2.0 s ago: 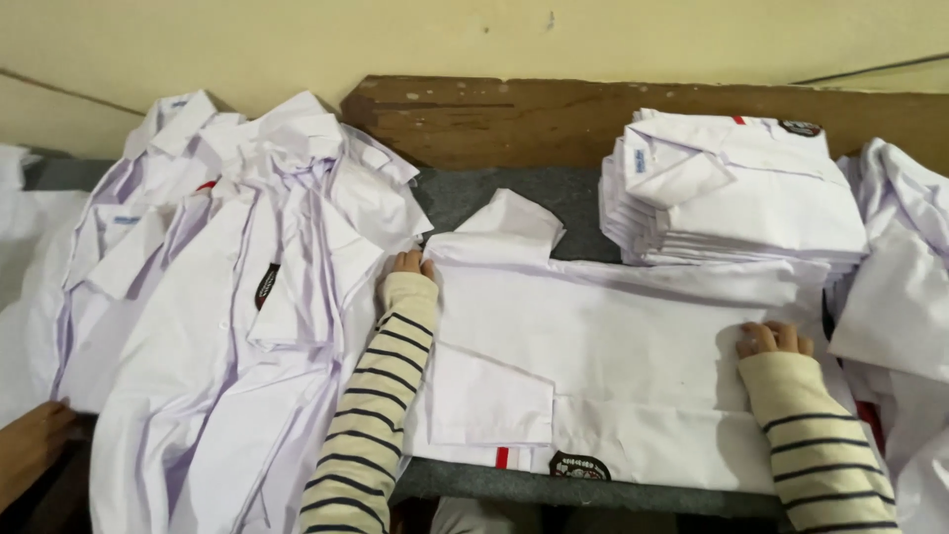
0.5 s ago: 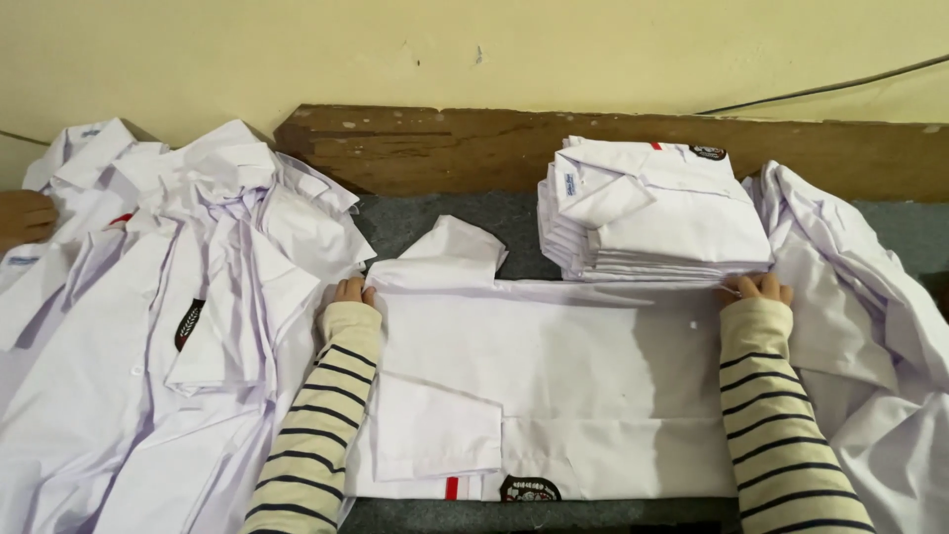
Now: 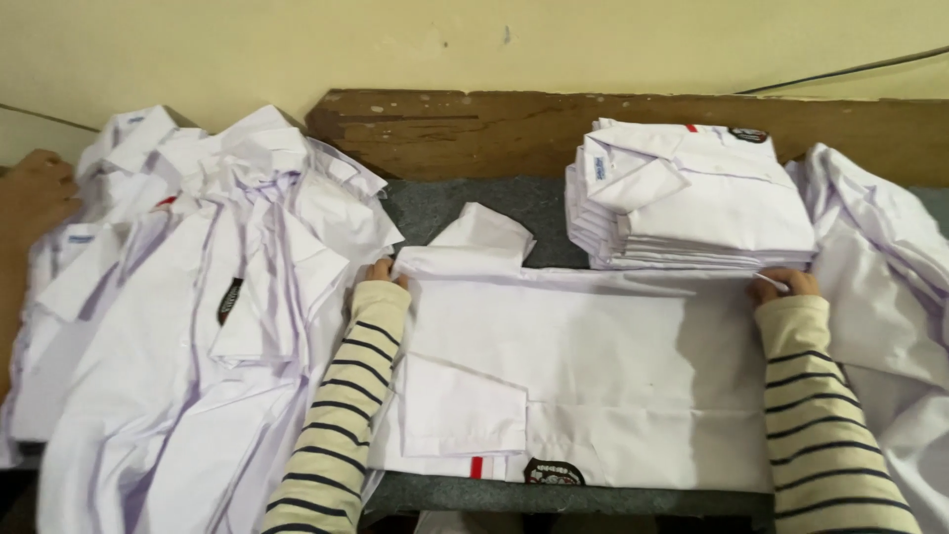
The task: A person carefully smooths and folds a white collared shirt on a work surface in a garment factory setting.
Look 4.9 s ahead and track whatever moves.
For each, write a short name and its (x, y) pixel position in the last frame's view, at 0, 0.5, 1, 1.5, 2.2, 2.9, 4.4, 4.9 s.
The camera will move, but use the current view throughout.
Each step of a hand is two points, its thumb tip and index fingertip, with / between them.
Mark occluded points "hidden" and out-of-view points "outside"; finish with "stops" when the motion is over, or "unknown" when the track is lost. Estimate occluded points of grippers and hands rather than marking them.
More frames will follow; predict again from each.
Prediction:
left hand: (401, 277)/(391, 265) (512, 279)/(514, 258) (518, 266)/(536, 259) (549, 298)/(555, 283) (529, 289)/(539, 275) (413, 329)/(414, 318) (410, 347)/(409, 323) (379, 409)/(368, 398)

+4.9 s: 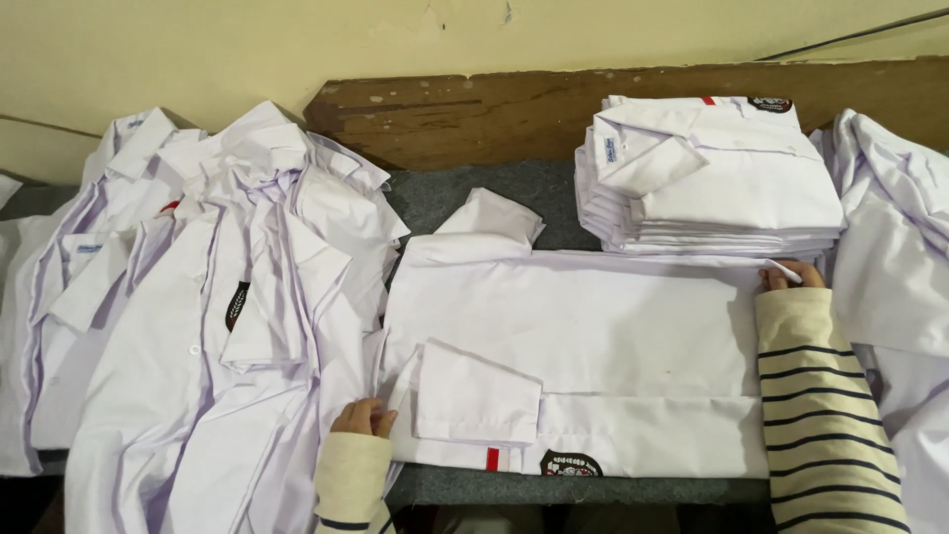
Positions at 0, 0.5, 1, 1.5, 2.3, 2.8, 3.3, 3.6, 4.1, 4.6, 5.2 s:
white collared shirt: (581, 360) (577, 360) (576, 359) (579, 360) (585, 363) (576, 358) (576, 358) (577, 357) (598, 358) (599, 372) (597, 387)
left hand: (391, 413)/(379, 403) (383, 444)/(371, 454) (388, 422)/(380, 408) (443, 395)/(441, 357) (429, 266)/(428, 267) (421, 257)/(401, 254) (418, 251)/(407, 258) (414, 248)/(405, 256) (406, 258)/(401, 254) (399, 280)/(394, 272) (391, 362)/(386, 350)
right hand: (774, 266)/(776, 266) (773, 265)/(772, 265) (773, 263)/(774, 263) (772, 266)/(774, 268) (774, 267)/(775, 266) (773, 265)/(776, 259) (783, 264)/(778, 258) (785, 262)/(780, 255) (805, 267)/(802, 262) (819, 293)/(810, 288) (833, 376)/(819, 359)

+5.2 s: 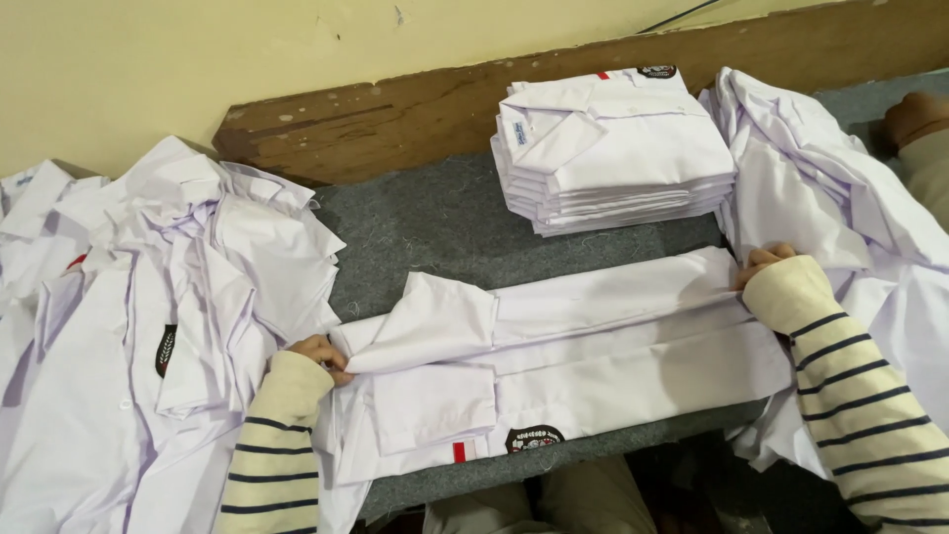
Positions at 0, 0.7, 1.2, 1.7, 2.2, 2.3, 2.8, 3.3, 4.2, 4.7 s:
white collared shirt: (552, 360) (543, 359) (549, 355) (552, 354) (552, 351) (554, 351) (553, 351) (552, 350) (550, 350) (543, 321)
left hand: (351, 379)/(343, 368) (355, 319)/(356, 311) (355, 324)/(348, 317) (355, 319)/(347, 320) (355, 317)/(347, 319) (355, 318)/(346, 320) (355, 317)/(346, 319) (356, 316)/(347, 317) (349, 319)/(343, 319) (340, 292)/(329, 295)
right hand: (752, 307)/(740, 295) (682, 251)/(677, 247) (694, 245)/(696, 236) (699, 238)/(702, 229) (694, 209)/(720, 223) (690, 210)/(716, 224) (686, 228)/(716, 239) (680, 227)/(708, 236) (697, 250)/(705, 230) (692, 219)/(721, 209)

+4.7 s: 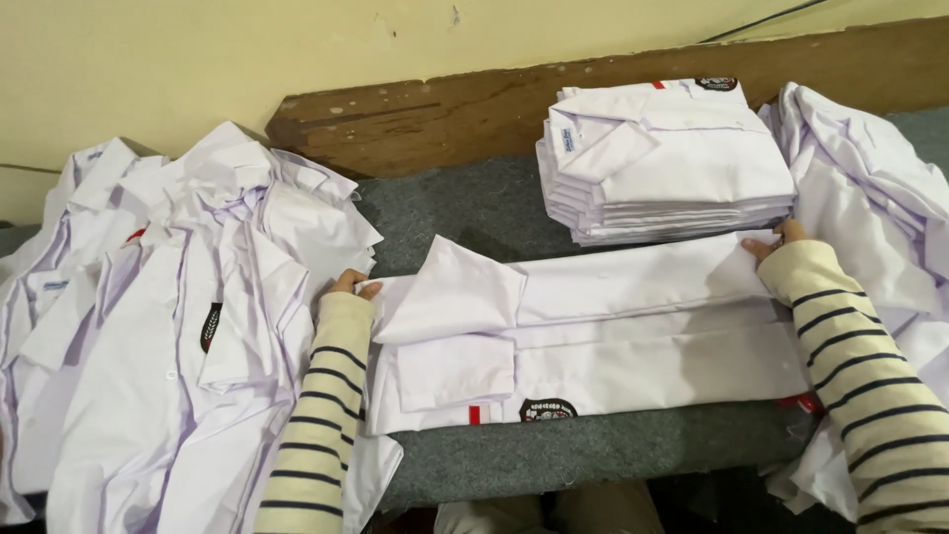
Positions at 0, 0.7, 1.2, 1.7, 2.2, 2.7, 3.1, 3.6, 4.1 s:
left hand: (378, 287)/(366, 289) (346, 297)/(341, 277) (366, 333)/(352, 315) (367, 332)/(354, 312) (367, 332)/(356, 312) (366, 335)/(356, 311) (417, 357)/(402, 320) (408, 319)/(403, 295) (420, 328)/(408, 299)
right hand: (746, 241)/(779, 233) (739, 252)/(772, 232) (744, 267)/(775, 252) (748, 268)/(774, 258) (749, 268)/(778, 253) (758, 292)/(775, 253) (684, 319)/(702, 282) (614, 302)/(620, 275) (717, 273)/(741, 255)

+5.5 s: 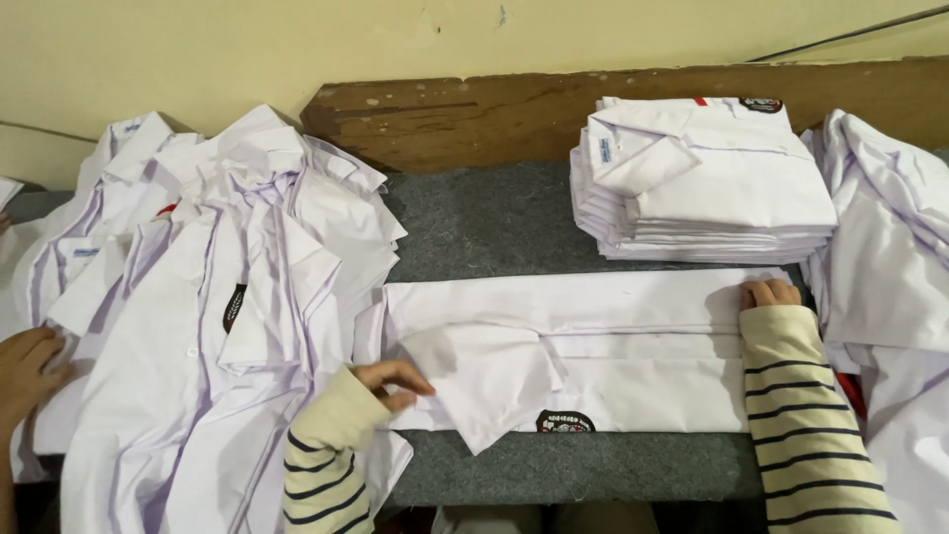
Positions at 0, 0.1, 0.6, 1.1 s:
white collared shirt: (581, 353) (581, 354) (581, 355) (605, 351)
left hand: (431, 416)/(439, 389) (396, 335)/(402, 346) (357, 323)/(366, 312) (400, 307)/(407, 286)
right hand: (740, 295)/(740, 290) (745, 296)/(744, 291) (740, 299)/(740, 286) (449, 276)/(445, 269)

